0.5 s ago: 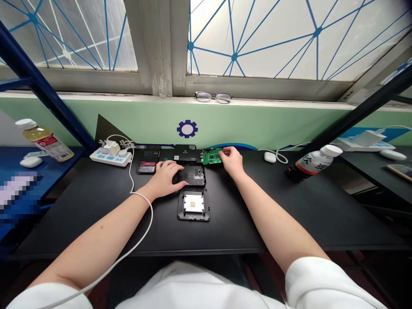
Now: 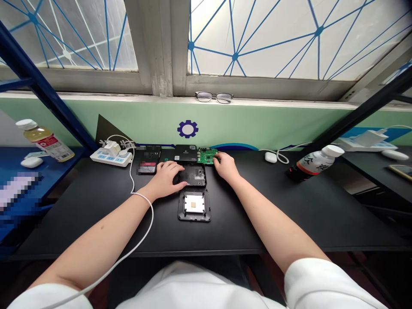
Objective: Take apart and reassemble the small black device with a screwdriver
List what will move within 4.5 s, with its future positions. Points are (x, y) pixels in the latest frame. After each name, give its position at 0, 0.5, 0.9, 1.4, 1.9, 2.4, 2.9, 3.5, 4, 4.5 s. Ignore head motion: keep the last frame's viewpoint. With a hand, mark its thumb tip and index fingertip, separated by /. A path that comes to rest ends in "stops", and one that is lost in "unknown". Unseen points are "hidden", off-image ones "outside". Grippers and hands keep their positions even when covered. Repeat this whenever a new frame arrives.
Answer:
large screwdriver with green and black handle: hidden hidden (226, 157) (220, 154) (196, 173) (193, 176) (193, 176) (189, 181) (194, 178) (191, 180)
left hand: (184, 182)/(185, 172) (185, 182)/(185, 172) (185, 201)/(190, 184) (184, 216)/(186, 198) (186, 217)/(186, 199) (188, 215)/(191, 196) (188, 215)/(196, 189) (187, 212)/(195, 187) (187, 212)/(194, 188) (188, 209)/(193, 190)
right hand: (214, 158)/(211, 156) (215, 160)/(209, 158) (222, 158)/(223, 156) (211, 154)/(219, 140) (192, 179)/(195, 161) (188, 182)/(191, 165) (188, 183)/(189, 166) (196, 181)/(186, 169) (202, 173)/(196, 171) (199, 176)/(188, 169)

